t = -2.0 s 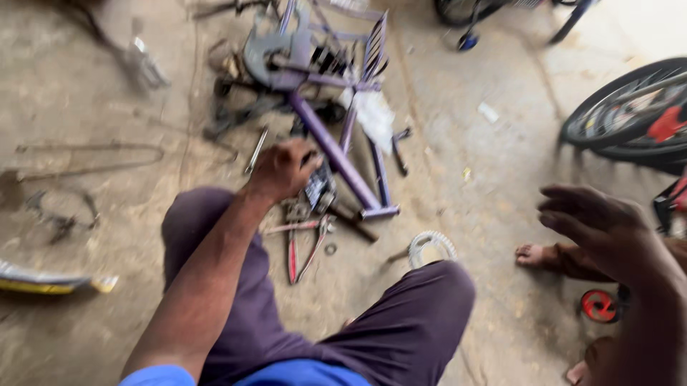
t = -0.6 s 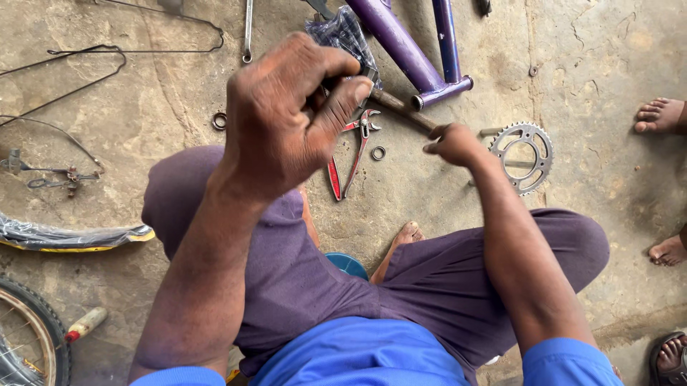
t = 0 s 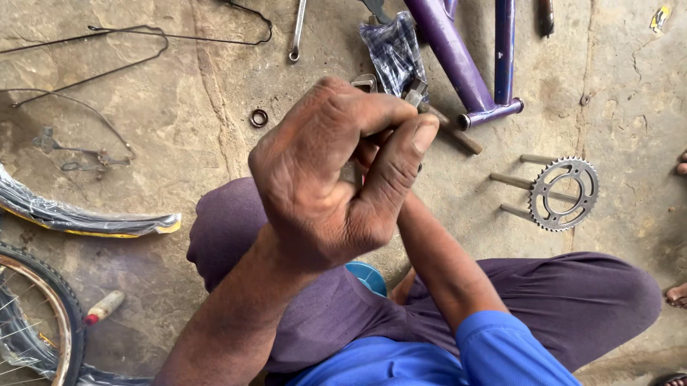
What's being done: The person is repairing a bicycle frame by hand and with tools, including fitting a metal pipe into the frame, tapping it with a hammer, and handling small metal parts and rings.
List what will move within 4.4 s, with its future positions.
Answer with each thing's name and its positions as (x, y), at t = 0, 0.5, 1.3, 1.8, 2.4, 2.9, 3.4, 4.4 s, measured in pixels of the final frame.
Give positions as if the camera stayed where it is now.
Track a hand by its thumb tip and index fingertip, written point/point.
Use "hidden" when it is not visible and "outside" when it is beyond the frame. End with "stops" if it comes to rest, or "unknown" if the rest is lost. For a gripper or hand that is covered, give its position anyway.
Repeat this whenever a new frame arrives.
hammer with wooden handle: (442, 122) (428, 111) (454, 163) (462, 168) (416, 191) (481, 183) (404, 181) (432, 167)
purple bicycle frame: (462, 48) (462, 48) (462, 48) (462, 48) (433, 26) (435, 35) (413, 30) (425, 36)
left hand: (424, 129)/(407, 131) (388, 79)/(373, 90) (458, 111)/(436, 121) (480, 175)/(466, 145) (477, 107)/(484, 96) (450, 95)/(462, 82) (437, 83)/(441, 77) (456, 84)/(455, 83)
right hand: (339, 151)/(346, 136) (437, 148)/(455, 129) (434, 176)/(439, 191) (438, 199)/(447, 205) (410, 218)/(414, 207) (456, 206)/(456, 208) (407, 199)/(411, 198) (419, 188)/(431, 192)

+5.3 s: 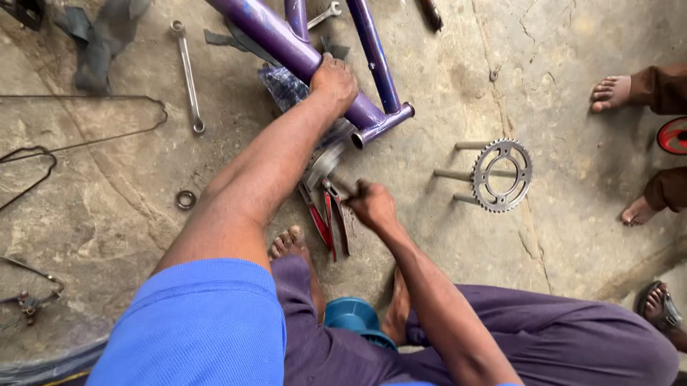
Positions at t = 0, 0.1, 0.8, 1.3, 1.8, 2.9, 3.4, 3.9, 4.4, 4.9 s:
hammer with wooden handle: (335, 180) (345, 156) (417, 217) stops
purple bicycle fork: hidden hidden hidden hidden hidden hidden hidden hidden (415, 140) (400, 171)
purple bicycle frame: (295, 41) (297, 32) outside outside stops
left hand: (345, 82)/(342, 76) (348, 81)/(345, 75) (320, 35)/(326, 23) (462, 85)/(488, 22) (416, 119)/(418, 75) (417, 130)/(427, 94) (410, 124)/(414, 89) (426, 123)/(425, 85) (364, 132)/(348, 86) (334, 203)/(326, 182)
right hand: (344, 190)/(358, 189) (342, 186)/(357, 187) (463, 173)/(472, 155) outside outside outside unknown

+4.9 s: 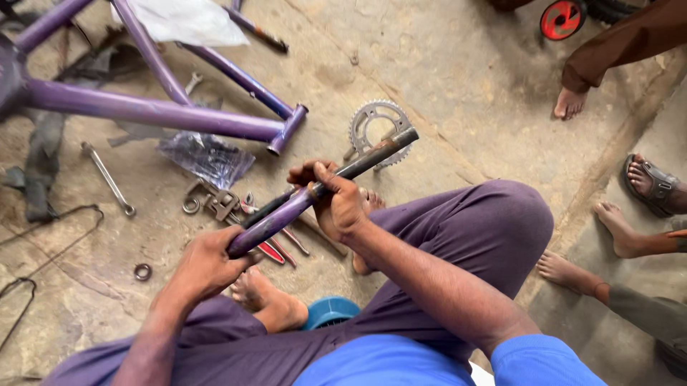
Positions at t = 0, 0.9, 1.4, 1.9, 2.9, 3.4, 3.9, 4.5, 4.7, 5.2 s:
purple bicycle fork: (298, 204) (298, 212) (298, 220) (277, 223) (236, 224) (235, 218) (234, 218) (233, 209) (253, 187) (258, 190)
left hand: (255, 256)/(246, 243) (293, 279)/(272, 280) (315, 283)/(297, 285) (277, 254)/(273, 256) (225, 198)/(210, 199) (217, 205)/(210, 204) (220, 206)/(212, 202) (220, 215)/(219, 222) (232, 243)/(242, 227) (239, 242)/(249, 228)
right hand: (321, 168)/(310, 168) (323, 180)/(305, 173) (308, 200)/(285, 187) (306, 199)/(283, 189) (397, 145)/(378, 142) (387, 144)/(378, 134) (403, 131)/(379, 135) (405, 128)/(374, 139) (377, 139)/(369, 130) (374, 129)/(371, 131)

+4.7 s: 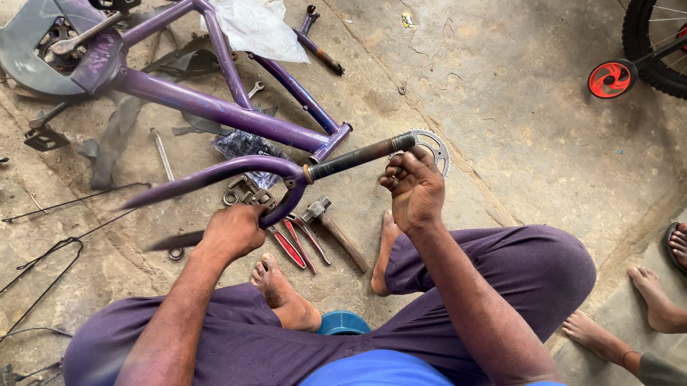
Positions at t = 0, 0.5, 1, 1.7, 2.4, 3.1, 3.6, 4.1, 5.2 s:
purple bicycle fork: (284, 180) (288, 184) (290, 182) (292, 184) (292, 198) (294, 198) (293, 195) (279, 196) (296, 189)
left hand: (254, 230)/(265, 216) (260, 230)/(272, 218) (264, 223)/(272, 213) (269, 222)/(273, 212) (265, 227)/(271, 209) (269, 226)/(271, 213) (265, 221)/(270, 203) (261, 214)/(265, 204) (277, 213)/(275, 199)
right hand: (411, 155)/(405, 145) (410, 145)/(407, 146) (431, 142)/(415, 153) (443, 145)/(405, 145) (429, 146)/(416, 152) (417, 153)/(419, 138) (419, 153)/(420, 138) (418, 147)/(419, 145) (421, 143)/(426, 132)

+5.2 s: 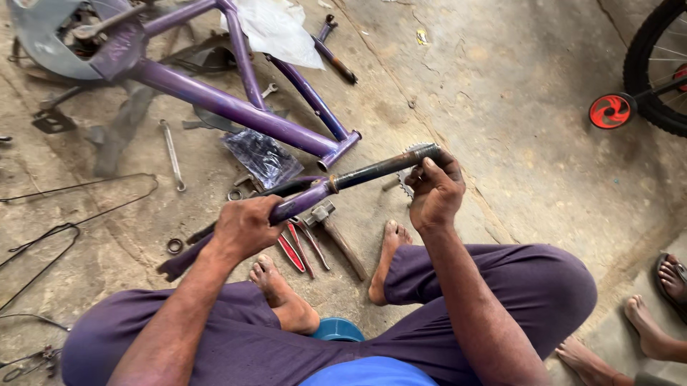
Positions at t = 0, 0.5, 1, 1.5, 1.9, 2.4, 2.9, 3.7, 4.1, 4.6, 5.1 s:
purple bicycle fork: (304, 197) (303, 203) (287, 190) (299, 218) (314, 218) (334, 208) (347, 194) (352, 193) (366, 190) (398, 162) (357, 176)
left hand: (282, 220)/(281, 205) (281, 224)/(278, 207) (257, 200)/(253, 184) (274, 216)/(274, 206) (293, 215)/(297, 203) (314, 211)/(316, 229) (326, 247)/(312, 238) (325, 248)/(314, 231) (320, 253)/(314, 236) (312, 192)/(298, 182) (311, 202)/(306, 183)
right hand: (429, 161)/(433, 151) (430, 163)/(432, 151) (420, 169)/(423, 151) (313, 249)/(308, 229) (312, 228)/(310, 224) (365, 186)/(339, 194) (355, 188)/(338, 194) (357, 193)/(340, 198) (381, 178)/(365, 183) (395, 160)/(390, 169) (357, 198)/(353, 190)

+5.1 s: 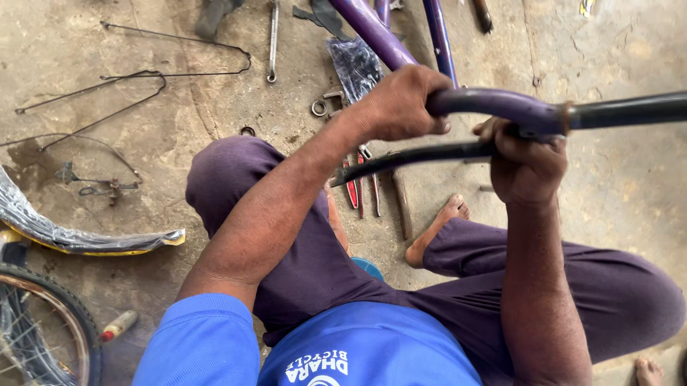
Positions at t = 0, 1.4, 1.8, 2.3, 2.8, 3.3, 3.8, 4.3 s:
purple bicycle fork: (515, 120) (424, 109) (398, 81) (401, 48) outside (412, 100) (408, 105) (395, 60)
left hand: (442, 130)/(443, 109) (409, 147)/(410, 138) (503, 97)/(496, 86) (483, 32)/(506, 17) outside (491, 151)/(483, 133) (484, 158)/(479, 135) (492, 60)/(473, 52)
right hand: (509, 142)/(507, 132) (527, 130)/(522, 119) (500, 117)/(484, 100) (516, 105)/(519, 74) (528, 97)/(523, 89) (657, 106)/(606, 92) outside/(646, 91) outside/(677, 108)

